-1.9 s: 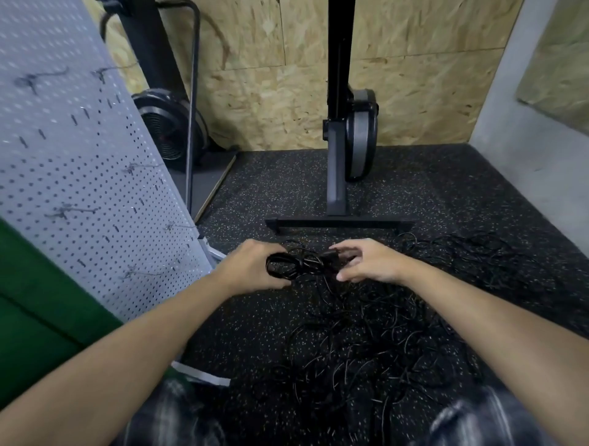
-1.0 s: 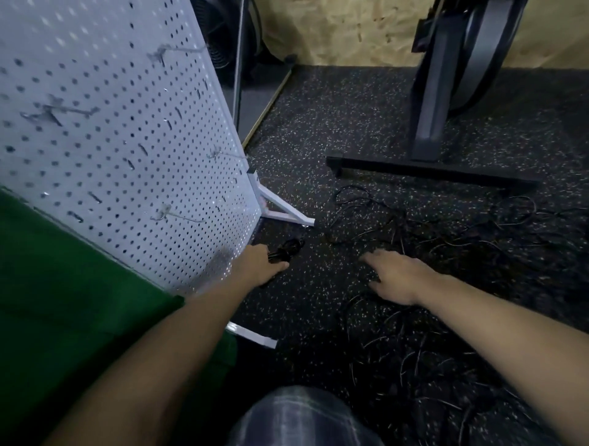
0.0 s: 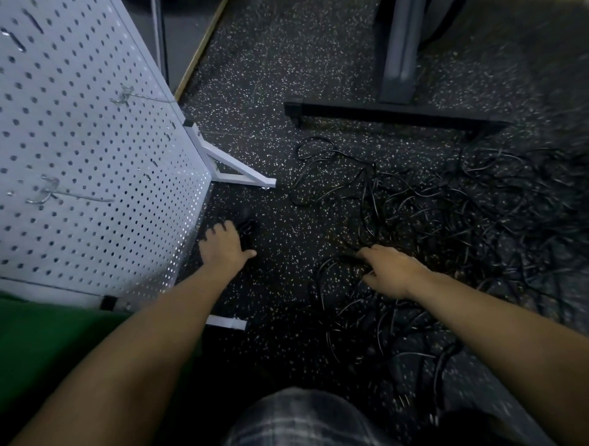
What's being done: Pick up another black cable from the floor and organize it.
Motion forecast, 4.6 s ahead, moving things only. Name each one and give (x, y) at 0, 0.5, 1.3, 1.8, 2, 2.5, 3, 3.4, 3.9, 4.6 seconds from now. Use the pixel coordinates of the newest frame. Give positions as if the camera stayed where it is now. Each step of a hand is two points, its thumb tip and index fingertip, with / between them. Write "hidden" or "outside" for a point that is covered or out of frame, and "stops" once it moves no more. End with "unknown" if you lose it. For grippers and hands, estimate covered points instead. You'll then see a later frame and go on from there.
bundled black cable: (242, 231) (248, 258) stops
black power cable: hidden (360, 331) (387, 299) (480, 233) outside outside outside outside outside outside
left hand: (255, 253)/(225, 227) (337, 340)/(342, 309) (372, 294)/(371, 282) (455, 206)/(448, 213) outside outside (551, 141)/(542, 154) (568, 65)/(554, 86) outside outside
right hand: (364, 275)/(357, 250) (393, 340)/(386, 310) (413, 342)/(404, 312) (517, 280)/(514, 220) outside outside outside unknown

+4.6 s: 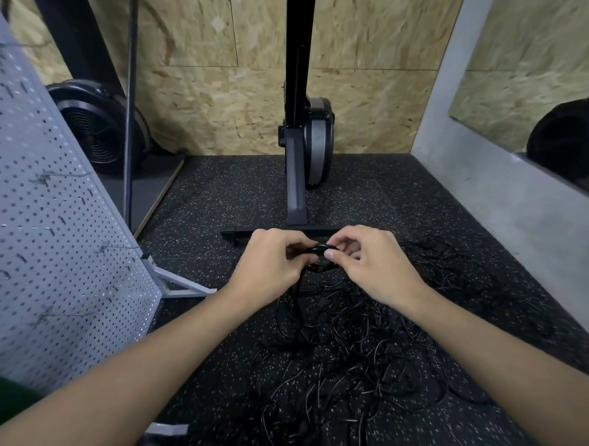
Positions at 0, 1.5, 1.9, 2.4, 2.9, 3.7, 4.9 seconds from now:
black power cable: (318, 255) (322, 244) (327, 258) (319, 250) (327, 257) (323, 247) (306, 240)
left hand: (317, 255)/(319, 244) (295, 238)/(300, 237) (312, 261)/(323, 238) (295, 235)/(293, 235) (316, 261)/(321, 289) (287, 268)/(283, 274) (278, 201)/(290, 203)
right hand: (328, 253)/(328, 249) (354, 247)/(353, 244) (353, 246)/(352, 242) (357, 245)/(354, 241) (359, 231)/(351, 227) (372, 237)/(357, 241) (329, 276)/(324, 295)

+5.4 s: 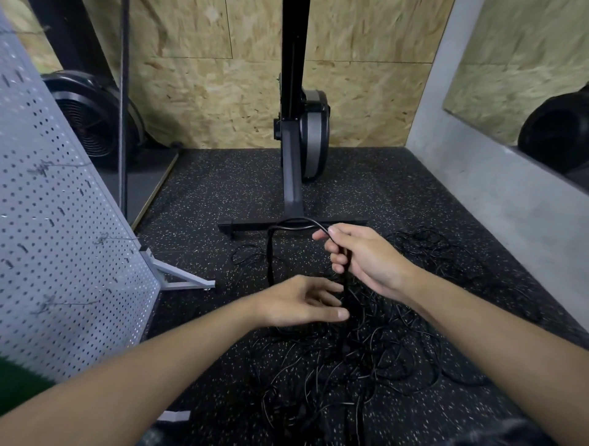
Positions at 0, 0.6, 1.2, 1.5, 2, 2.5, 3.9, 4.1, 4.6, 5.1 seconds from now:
black power cable: (318, 235) (311, 242) (310, 236) (324, 254) (333, 267) (338, 268) (299, 225) (307, 219) (327, 236) (327, 249)
left hand: (345, 314)/(344, 290) (319, 258)/(324, 258) (269, 218)/(275, 222) (320, 251)/(328, 277) (336, 267)/(336, 265) (330, 293)/(327, 290) (294, 253)/(293, 244) (299, 242)/(300, 239) (323, 244)/(320, 250) (324, 244)/(320, 254)
right hand: (330, 231)/(314, 239) (335, 221)/(322, 227) (334, 264)/(328, 273) (329, 255)/(320, 257) (326, 246)/(325, 253) (355, 227)/(352, 236) (358, 206)/(341, 225) (363, 213)/(340, 206) (342, 234)/(325, 228) (325, 251)/(311, 255)

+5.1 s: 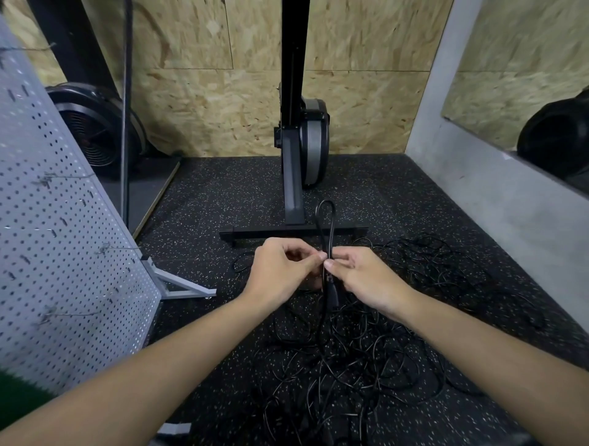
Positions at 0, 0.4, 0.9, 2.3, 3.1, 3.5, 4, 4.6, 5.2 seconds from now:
black power cable: (328, 257) (320, 265) (341, 254) (312, 255) (319, 254) (319, 259) (372, 225) (359, 228) (346, 236)
left hand: (324, 253)/(321, 263) (302, 234)/(304, 239) (327, 315)/(330, 318) (296, 276)/(300, 282) (301, 236)/(305, 244) (302, 231)/(304, 241) (259, 264)/(266, 265) (334, 275)/(341, 275) (338, 280)/(334, 292)
right hand: (326, 260)/(311, 264) (320, 269)/(310, 280) (339, 228)/(324, 235) (337, 257)/(348, 275) (320, 263)/(310, 264) (319, 257)/(314, 261) (372, 214)/(361, 228) (353, 222)/(341, 234) (341, 230)/(328, 239)

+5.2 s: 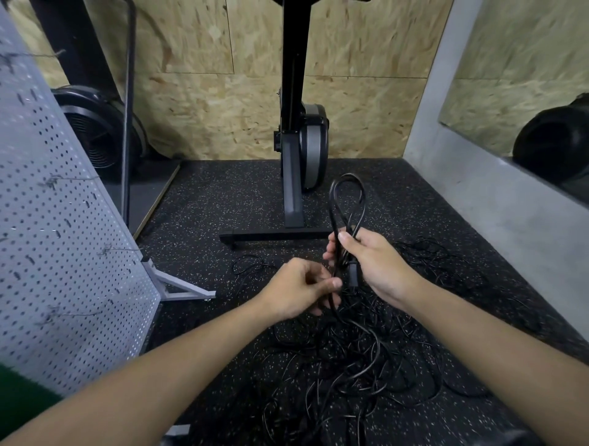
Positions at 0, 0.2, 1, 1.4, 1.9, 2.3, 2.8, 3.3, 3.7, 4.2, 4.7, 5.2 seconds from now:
black power cable: (346, 239) (346, 239) (381, 221) (328, 257) (326, 270) (330, 270) (330, 265) (361, 221) (346, 247) (343, 256) (327, 258) (321, 264)
left hand: (338, 282)/(334, 294) (336, 275)/(337, 293) (324, 286)/(317, 277) (312, 265)/(304, 266) (317, 261)/(303, 255) (313, 287)/(310, 262) (300, 263)/(301, 277) (244, 311)/(262, 298) (320, 283)/(329, 245) (329, 266)/(341, 266) (303, 244)/(312, 249) (309, 257)/(297, 258)
right hand: (341, 233)/(328, 242) (340, 234)/(325, 243) (383, 212)/(375, 219) (336, 264)/(339, 257) (335, 280)/(349, 294) (351, 266)/(367, 283) (347, 254)/(360, 273) (378, 217)/(379, 239) (355, 236)/(358, 256) (349, 246)/(348, 265) (333, 260)/(326, 271) (320, 269)/(320, 295)

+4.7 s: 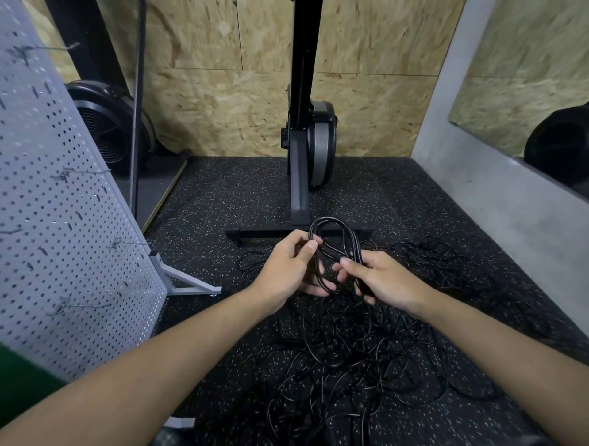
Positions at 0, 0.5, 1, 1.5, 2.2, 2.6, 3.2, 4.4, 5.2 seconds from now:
black power cable: (336, 256) (329, 262) (350, 244) (358, 242) (345, 258) (335, 278) (324, 270) (329, 258) (338, 256)
left hand: (312, 242)/(321, 246) (317, 254)/(305, 255) (334, 260)/(329, 256) (325, 273)/(323, 269) (334, 269)/(328, 265) (335, 269)/(324, 261) (327, 263)/(321, 245) (308, 243)/(313, 243) (313, 239)/(323, 241)
right hand: (342, 258)/(335, 269) (329, 266)/(328, 293) (340, 245)/(339, 263) (347, 238)/(338, 246) (353, 258)/(353, 263) (325, 296)/(334, 293) (332, 285)/(340, 296) (326, 267)/(322, 285) (329, 269)/(329, 282)

